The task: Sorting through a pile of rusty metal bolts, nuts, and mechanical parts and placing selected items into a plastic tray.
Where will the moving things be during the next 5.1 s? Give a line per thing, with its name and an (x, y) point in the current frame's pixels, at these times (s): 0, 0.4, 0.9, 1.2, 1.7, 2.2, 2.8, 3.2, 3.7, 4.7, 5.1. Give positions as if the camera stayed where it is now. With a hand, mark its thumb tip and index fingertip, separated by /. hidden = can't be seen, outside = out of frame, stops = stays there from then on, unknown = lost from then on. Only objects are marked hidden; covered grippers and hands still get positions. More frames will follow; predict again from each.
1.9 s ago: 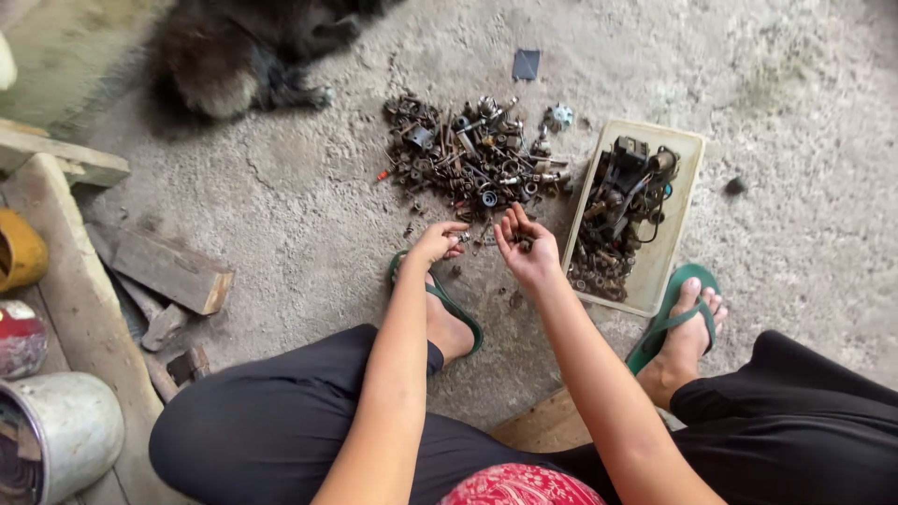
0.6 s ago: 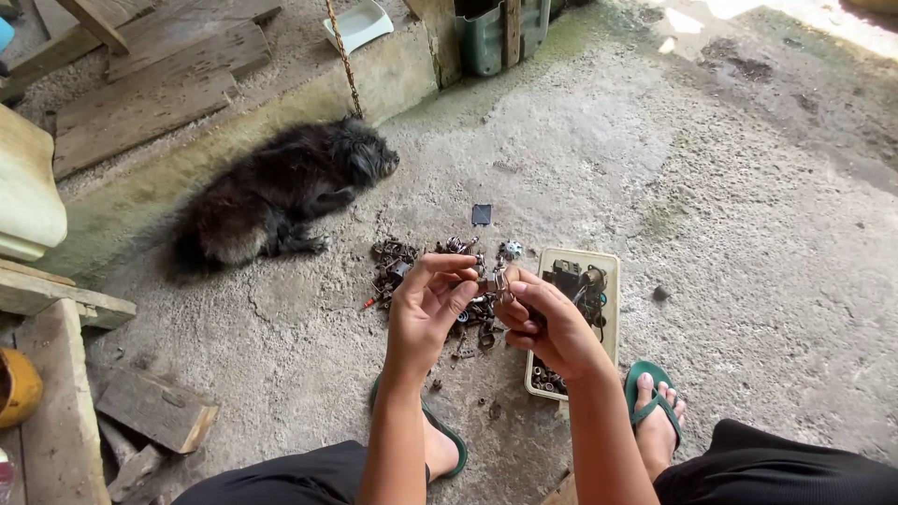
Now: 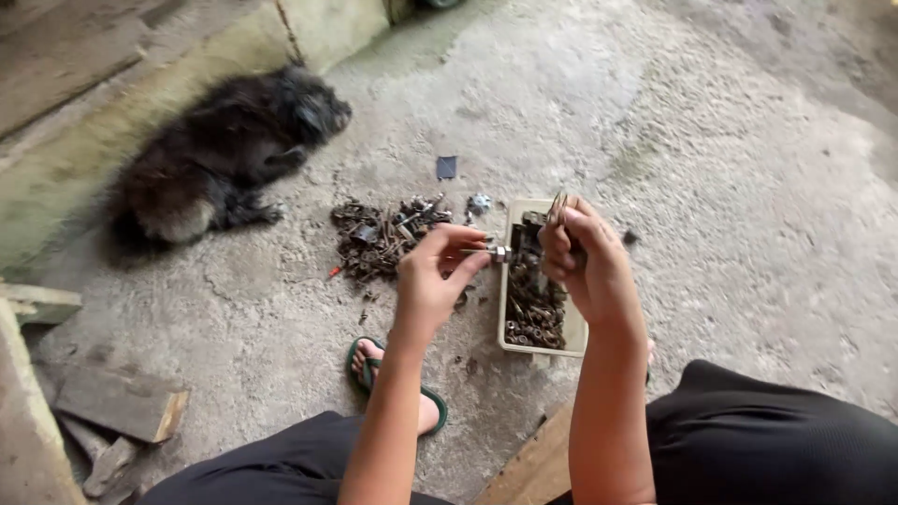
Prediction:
handful of rusty nuts and wire clip: (570, 236) (595, 241) (561, 273) hidden hidden hidden hidden hidden hidden hidden hidden
handful of small rusty nuts: hidden hidden hidden hidden (442, 305) (470, 314) (471, 316) (467, 313) (505, 272) hidden hidden
left hand: (488, 260)/(483, 244) (518, 277)/(517, 269) (410, 315)/(398, 308) (408, 340)/(401, 333) (431, 297)/(429, 297) (416, 335)/(408, 333) (390, 318)/(385, 314) (402, 327)/(403, 324) (396, 329)/(393, 324) (403, 279)/(405, 276) (428, 279)/(434, 265)
right hand: (572, 217)/(564, 231) (592, 214)/(586, 223) (564, 264)/(554, 271) (565, 274)/(562, 278) (454, 285)/(442, 295) (466, 295)/(458, 301) (467, 299)/(457, 301) (461, 294)/(455, 297) (505, 256)/(492, 252) (537, 277)/(528, 281) (482, 280)/(473, 289)

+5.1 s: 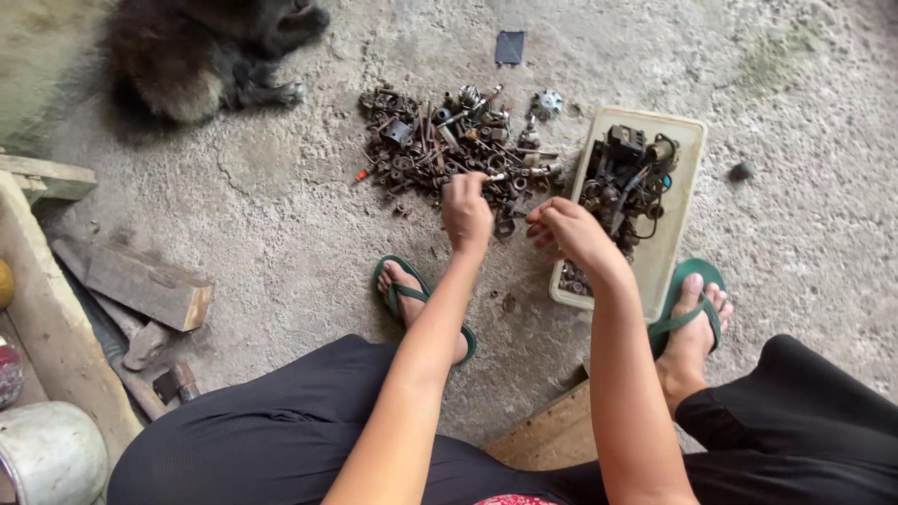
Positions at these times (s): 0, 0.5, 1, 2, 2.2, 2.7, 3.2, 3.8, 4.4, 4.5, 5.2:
black rubber cap: hidden hidden hidden (572, 160) (611, 164) (607, 148) (618, 155) (609, 176) (551, 163) (556, 162) (591, 148)
rusty metal ring: hidden hidden hidden hidden hidden hidden hidden hidden (528, 153) (534, 155) (557, 165)
left hand: (472, 194)/(481, 177) (434, 177)/(443, 161) (454, 178)/(461, 173) (565, 156)/(569, 142) (598, 154)/(619, 150) (621, 171)/(620, 113) (539, 115)/(527, 91) (465, 187)/(460, 165) (529, 158)/(529, 142) (535, 159)/(536, 144) (552, 159)/(562, 154)
right hand: (544, 209)/(530, 219) (492, 225)/(480, 224) (513, 195)/(490, 187) (630, 182)/(641, 147) (643, 183)/(668, 149) (636, 156)/(608, 153) (636, 158)/(614, 159) (600, 185)/(632, 172) (556, 172)/(562, 164) (561, 170)/(566, 163) (592, 171)/(582, 158)

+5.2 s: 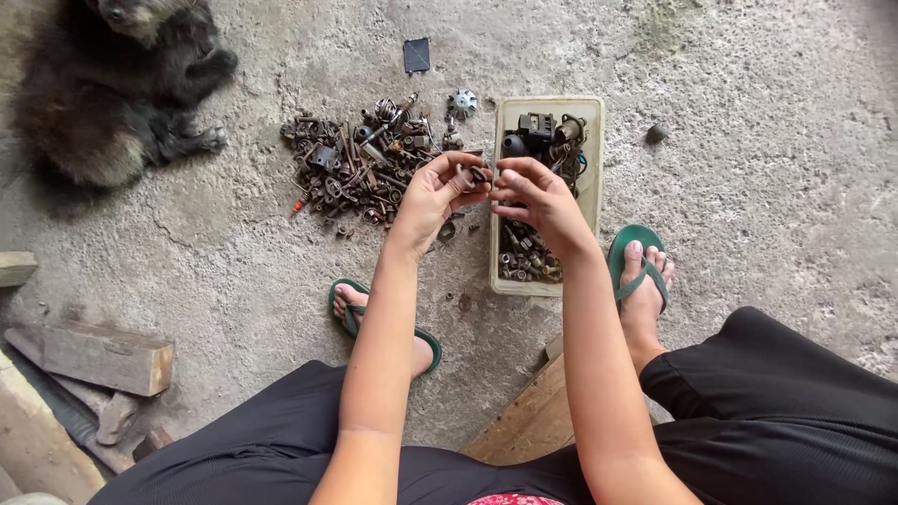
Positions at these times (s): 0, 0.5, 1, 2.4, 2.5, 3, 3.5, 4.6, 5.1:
rusty metal ring: (478, 175) (529, 181) hidden (542, 177) stops
left hand: (470, 171)/(480, 164) (474, 178)/(477, 171) (396, 227)/(382, 214) (407, 227)/(391, 216) (406, 223)/(390, 218) (415, 227)/(397, 219) (412, 229)/(400, 222) (404, 199)/(398, 194) (401, 209)/(397, 199)
right hand: (513, 175)/(505, 163) (534, 182)/(536, 175) (520, 180)/(522, 158) (565, 162)/(579, 145) (559, 163)/(566, 144) (450, 206)/(441, 192) (446, 231)/(437, 221) (457, 227)/(440, 223) (452, 229)/(437, 230)

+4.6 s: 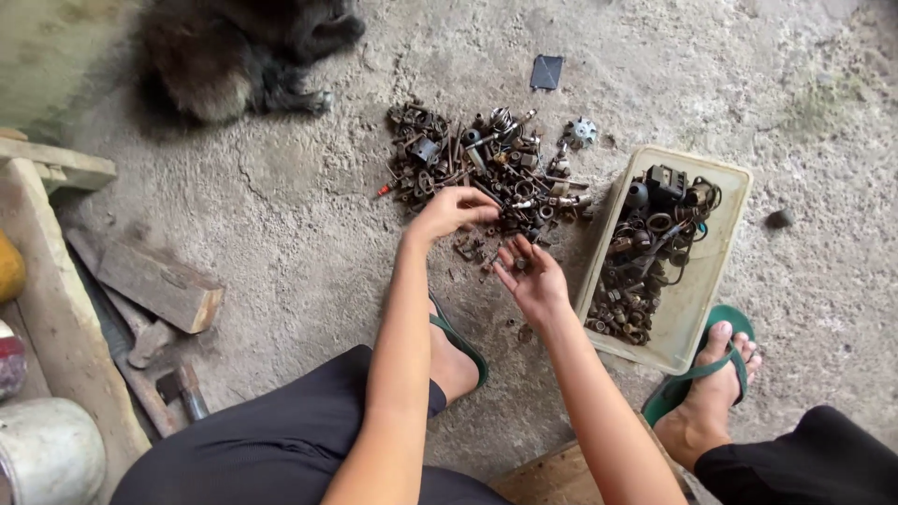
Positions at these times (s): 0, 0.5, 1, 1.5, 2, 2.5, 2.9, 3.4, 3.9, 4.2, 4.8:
handful of rusty nuts: (519, 262) (526, 266) (527, 269) (529, 273) (536, 250) (544, 244) (543, 254) (533, 264) (666, 259) (650, 321) hidden
left hand: (492, 202)/(485, 195) (476, 208)/(474, 197) (483, 203)/(482, 195) (470, 193)/(475, 181) (522, 224)/(518, 215) outside outside outside/(553, 499) (481, 241)/(516, 223) (458, 186)/(482, 170) (518, 226)/(524, 205)
right hand: (535, 244)/(517, 235) (528, 244)/(513, 241) (534, 256)/(518, 239) (537, 260)/(523, 243) (551, 239)/(537, 225) (562, 224)/(548, 214) (553, 236)/(544, 227) (551, 243)/(542, 234) (705, 246)/(666, 236) (656, 293)/(637, 301) (594, 272)/(579, 266)

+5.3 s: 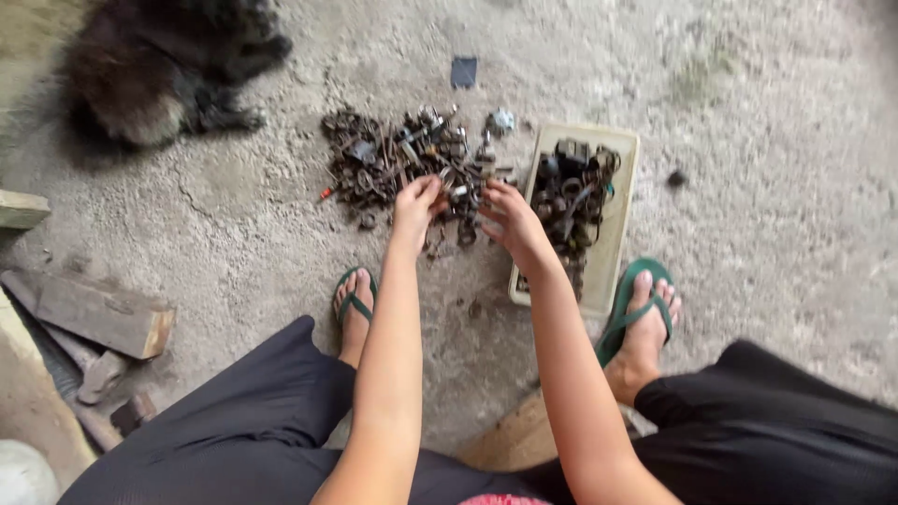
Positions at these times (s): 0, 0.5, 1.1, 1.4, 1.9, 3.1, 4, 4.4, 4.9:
spark plug: (495, 169) (495, 169) (516, 172) (541, 177) stops
metal universal joint socket: hidden hidden hidden hidden (495, 156) (624, 248) (675, 293) (682, 202) (601, 202)
left hand: (432, 182)/(435, 180) (451, 189)/(450, 183) (488, 141)/(492, 139) (497, 188)/(498, 173) (487, 166)/(488, 164) (539, 300)/(529, 285) (580, 352)/(570, 354) (613, 248)/(601, 215) (434, 202)/(432, 194)
right hand: (497, 190)/(487, 177) (555, 171)/(548, 161) (544, 157)/(525, 146) (597, 162)/(597, 134) (585, 155)/(583, 136) (633, 277)/(606, 230) (655, 323)/(686, 312) (679, 217)/(661, 173) (598, 204)/(611, 190)

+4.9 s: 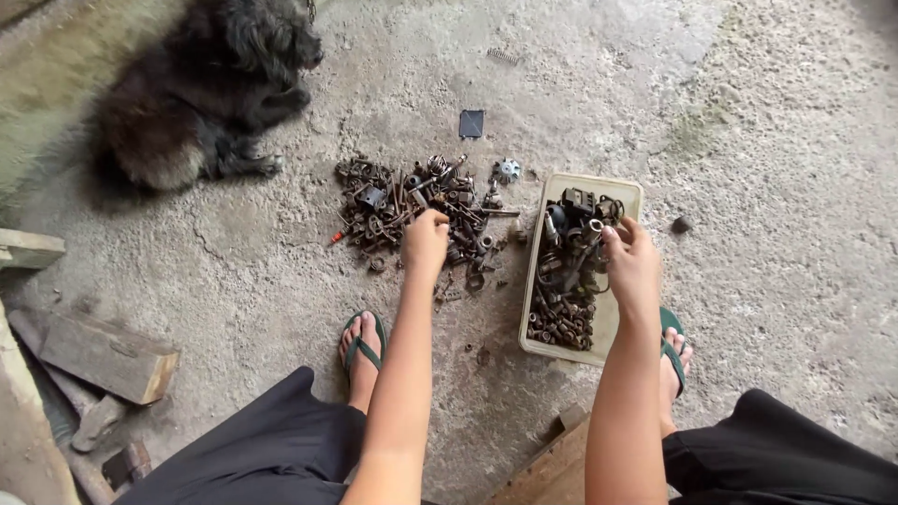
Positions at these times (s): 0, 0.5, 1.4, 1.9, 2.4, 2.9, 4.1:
cream plastic tray: (581, 268) (581, 268) (581, 268) (581, 268) (581, 268) (584, 276) (620, 280)
long rusty rod: (495, 212) (495, 212) (497, 213) (535, 190) (575, 234) (614, 213) (614, 213)
left hand: (447, 226)/(445, 219) (476, 207)/(467, 190) (474, 202)/(476, 199) (525, 209)/(530, 207) (514, 232)/(522, 225) (524, 220)/(527, 208) (527, 258)/(521, 245)
right hand: (605, 232)/(618, 220) (607, 219)/(606, 202) (584, 249)/(581, 248) (593, 227)/(590, 223) (586, 243)/(586, 239) (627, 258)/(642, 242) (666, 267)/(681, 253)

